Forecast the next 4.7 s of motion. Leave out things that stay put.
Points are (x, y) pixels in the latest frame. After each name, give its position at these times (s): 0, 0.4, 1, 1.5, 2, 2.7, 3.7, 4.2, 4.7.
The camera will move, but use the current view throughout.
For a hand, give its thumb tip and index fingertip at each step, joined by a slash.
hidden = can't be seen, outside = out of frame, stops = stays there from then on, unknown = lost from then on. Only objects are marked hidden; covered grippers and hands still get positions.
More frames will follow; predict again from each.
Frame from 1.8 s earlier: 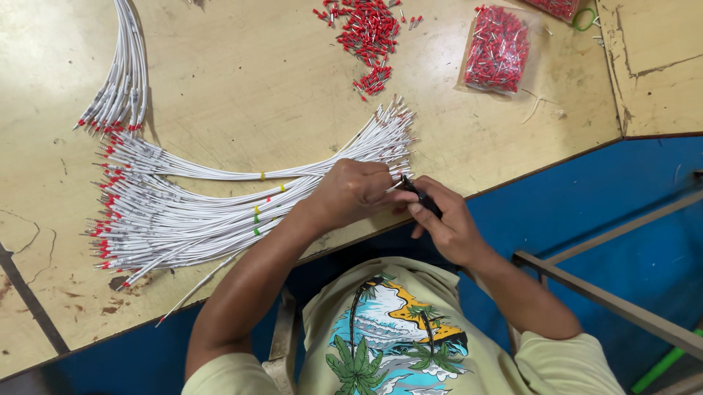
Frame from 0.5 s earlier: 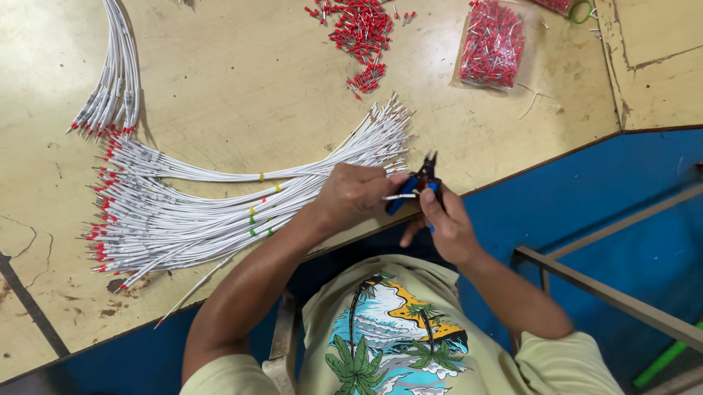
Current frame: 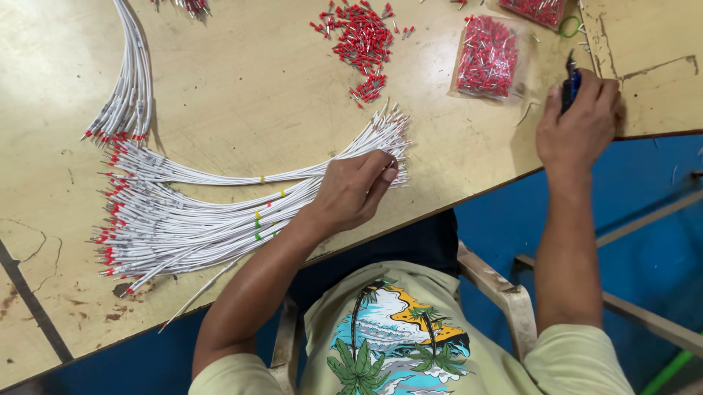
blue-handled wire cutters: (571, 83) (552, 110) (549, 99) stops
thin white wire bundle with yellow band: (263, 179) (263, 179) (263, 179) (227, 180) (250, 175) (245, 214) (199, 229) stops
left hand: (393, 171)/(389, 169) (397, 176)/(397, 167) (395, 167)/(391, 159) (306, 175)/(307, 152) (294, 172)/(281, 166) (252, 219)/(226, 193) (333, 158)/(339, 161) (328, 157)/(338, 141) (341, 166)/(336, 162)
right hand: (556, 96)/(578, 75) (533, 116)/(549, 99) (536, 120)/(564, 95) (506, 157)/(523, 138) (372, 208)/(355, 171) (308, 161)/(305, 163) (358, 143)/(347, 126) (357, 145)/(357, 134) (360, 151)/(358, 143)

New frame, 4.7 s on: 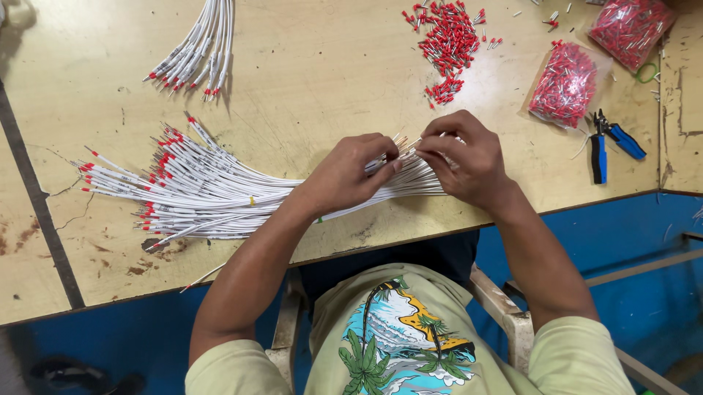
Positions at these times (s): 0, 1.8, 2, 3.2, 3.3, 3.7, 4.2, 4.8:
thin white wire bundle with yellow band: (252, 201) (255, 199) (252, 198) (239, 196) (237, 193) (260, 185) (261, 185) (266, 184)
left hand: (399, 164)/(393, 158) (390, 155)/(388, 162) (390, 152)/(387, 159) (376, 148)/(373, 126) (370, 139)/(370, 130) (382, 99)/(386, 101) (390, 119)/(384, 119) (395, 114)/(390, 115)
right hand: (419, 152)/(422, 145) outside (675, 13)/outside (402, 198)/(411, 155) (400, 196)/(401, 160) (411, 181)/(414, 154) (396, 104)/(399, 104) (462, 65)/(465, 70)

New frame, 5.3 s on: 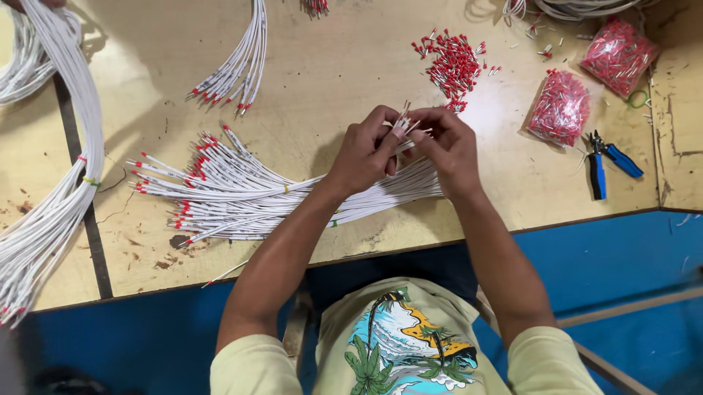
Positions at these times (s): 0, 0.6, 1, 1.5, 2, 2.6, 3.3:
small red ferrule: hidden hidden hidden (434, 111) (418, 104) (408, 114) (405, 126)
left hand: (402, 129)/(402, 127) (404, 131)/(401, 125) (395, 125)/(394, 115) (389, 129)/(388, 125) (389, 131)/(387, 121) stops
right hand: (417, 131)/(415, 118) (414, 127)/(419, 123) (489, 86)/(492, 88) (436, 127)/(443, 123) (425, 101)/(426, 95) (420, 110)/(420, 107) (438, 117)/(445, 111)

